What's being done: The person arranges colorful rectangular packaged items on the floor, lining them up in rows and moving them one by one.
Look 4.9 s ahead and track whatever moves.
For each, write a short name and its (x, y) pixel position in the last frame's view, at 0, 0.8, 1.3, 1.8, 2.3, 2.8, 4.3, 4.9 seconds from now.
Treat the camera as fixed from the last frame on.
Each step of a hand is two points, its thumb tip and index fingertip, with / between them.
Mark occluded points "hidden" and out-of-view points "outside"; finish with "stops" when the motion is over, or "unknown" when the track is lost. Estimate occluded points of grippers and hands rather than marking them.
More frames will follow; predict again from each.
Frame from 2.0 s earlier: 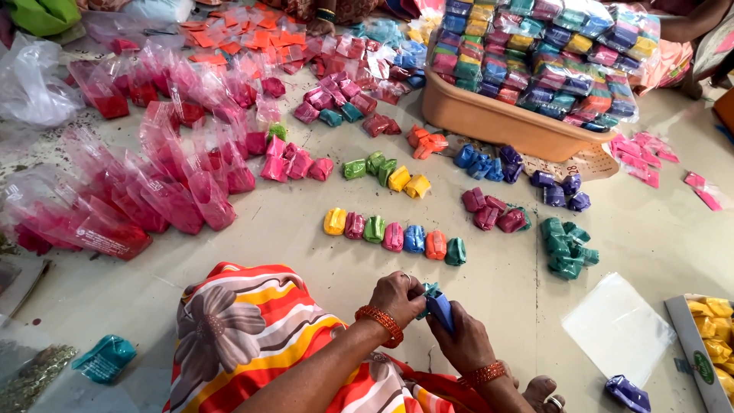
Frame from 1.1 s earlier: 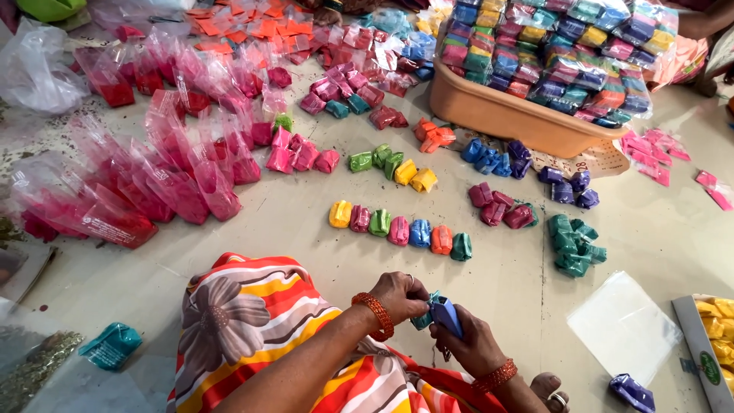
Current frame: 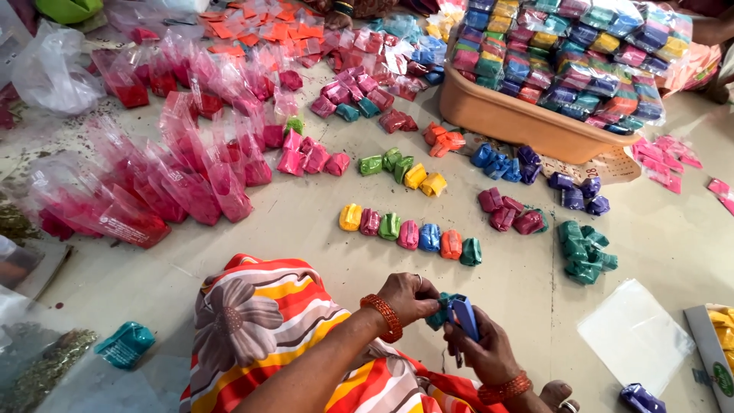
teal packet: (440, 312) (435, 309) (422, 300) (435, 298) (442, 305) (448, 308) (467, 281) (438, 274)
blue stapler: (463, 318) (536, 324) (547, 342) stops
left hand: (438, 306)/(438, 299) (431, 303)/(429, 298) (409, 295)/(410, 284) (433, 302)/(424, 282) (440, 296)/(436, 290) (442, 305)/(440, 295) (455, 290)/(449, 286) (432, 257)/(430, 257)
right hand: (453, 328)/(451, 315) (519, 331)/(542, 308) (433, 313)/(434, 299) (447, 294)/(443, 294) (453, 295)/(453, 284) (461, 290)/(458, 288) (484, 267)/(482, 261) (464, 280)/(467, 272)

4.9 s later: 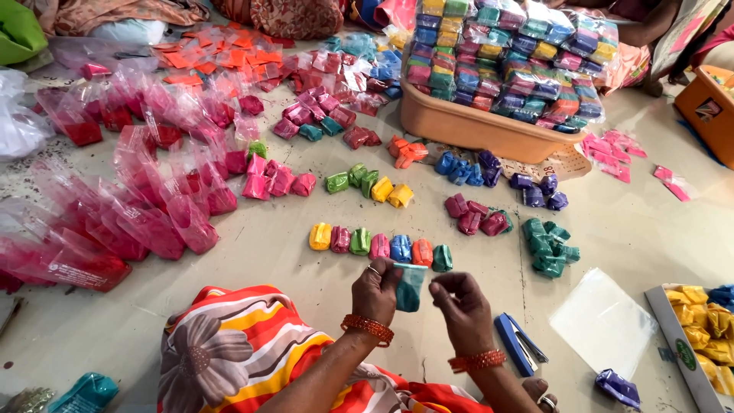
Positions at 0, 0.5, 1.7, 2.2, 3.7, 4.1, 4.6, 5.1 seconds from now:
teal packet: (408, 287) (410, 289) (424, 309) (420, 323) (422, 323) (423, 323) (422, 314) (418, 323)
left hand: (401, 270)/(398, 270) (409, 275)/(410, 273) (414, 298)/(411, 293) (418, 321)/(417, 313) (422, 306)/(420, 308) (419, 302)/(423, 306) (420, 301)/(418, 297) (402, 311)/(410, 311)
right hand: (433, 290)/(435, 282) (425, 296)/(425, 296) (434, 306)/(437, 304) (429, 317)/(428, 311) (433, 301)/(431, 297) (439, 308)/(435, 300) (433, 307)/(432, 304) (434, 323)/(431, 316)

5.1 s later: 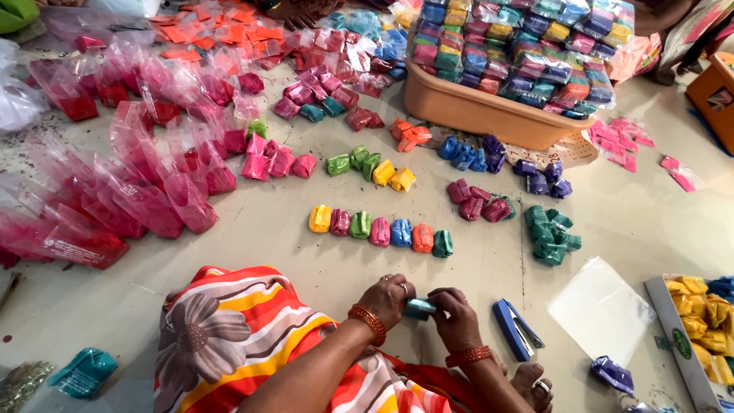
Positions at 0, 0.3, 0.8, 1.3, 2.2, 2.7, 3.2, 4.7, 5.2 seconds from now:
blue stapler: (517, 328) (517, 328) (517, 328) (517, 328) (517, 328) (517, 328) (517, 328) (499, 301) (494, 295)
left hand: (403, 296)/(411, 297) (406, 301)/(414, 299) (410, 298)/(412, 293) (403, 302)/(406, 298) (419, 283)/(422, 282) (418, 287)/(418, 282) (417, 281)/(417, 275) (409, 291)/(408, 286) (410, 289)/(409, 284)
right hand: (434, 309)/(432, 302) (433, 313)/(432, 306) (436, 309)/(433, 300) (433, 313)/(427, 305) (440, 295)/(436, 292) (440, 293)/(434, 280) (444, 295)/(441, 291) (497, 326)/(479, 302) (485, 320)/(489, 307)

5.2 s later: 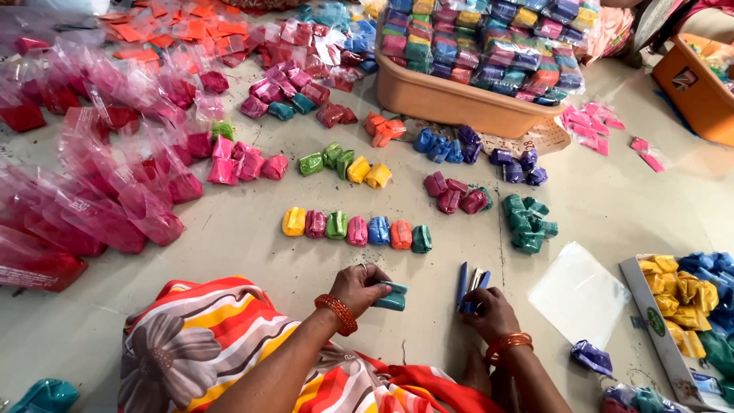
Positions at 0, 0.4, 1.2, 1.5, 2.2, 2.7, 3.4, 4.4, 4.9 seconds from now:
teal packet: (391, 296) (391, 297) (393, 302) (396, 302) (399, 312) (401, 312) (393, 322) (373, 307) (375, 308)
blue stapler: (471, 288) (463, 281) (460, 274) (437, 285) (418, 298) (419, 296) (412, 310) (498, 314) (498, 314)
left hand: (388, 288)/(387, 283) (388, 290)/(386, 283) (389, 293)/(389, 287) (393, 295)/(393, 289) (400, 304)/(399, 295) (401, 304)/(397, 295) (395, 311)/(391, 301) (370, 299)/(366, 292) (372, 301)/(368, 292)
right hand: (464, 313)/(468, 300) (457, 311)/(456, 303) (442, 277)/(476, 272) (437, 298)/(438, 274) (408, 310)/(413, 286) (410, 305)/(416, 285) (402, 313)/(408, 302) (375, 355)/(385, 296) (387, 308)/(389, 302)

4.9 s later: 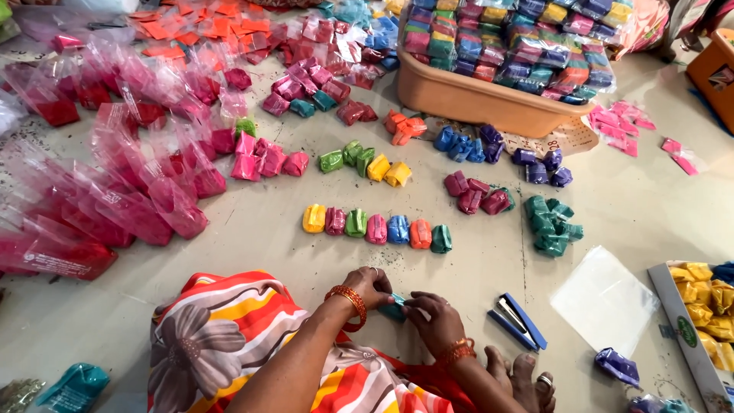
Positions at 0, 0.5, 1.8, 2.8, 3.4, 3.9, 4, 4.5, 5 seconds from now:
teal packet: (393, 309) (394, 308) (322, 270) (302, 219) stops
red packet: (351, 111) (351, 111) (351, 111) (351, 111) (351, 111) (351, 111) (349, 110) (374, 169) (411, 271)
left hand: (391, 301)/(386, 292) (393, 296)/(381, 288) (325, 275)/(308, 271) (277, 176)/(275, 168) (354, 195)/(340, 162) (257, 141)/(259, 143) (256, 139)/(258, 140) (329, 169)/(330, 172) (402, 274)/(398, 264)
right hand: (406, 309)/(408, 303) (405, 302)/(412, 302) (354, 286)/(356, 283) (362, 319)/(364, 319) (375, 166)/(334, 165) (359, 107)/(366, 96) (354, 110)/(362, 102) (391, 179)/(398, 174) (423, 279)/(431, 277)

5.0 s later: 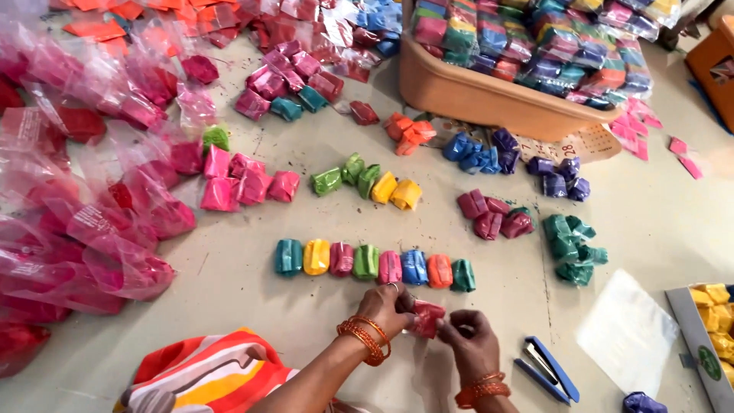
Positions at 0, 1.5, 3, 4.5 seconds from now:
red packet: (425, 319) (427, 316) (423, 329) (429, 347)
left hand: (415, 321)/(408, 307) (417, 320)/(405, 312) (414, 318)/(401, 319) (432, 326)/(431, 317)
right hand: (438, 323)/(445, 318) (443, 319)/(440, 316) (435, 327)/(435, 337) (448, 342)/(446, 331)

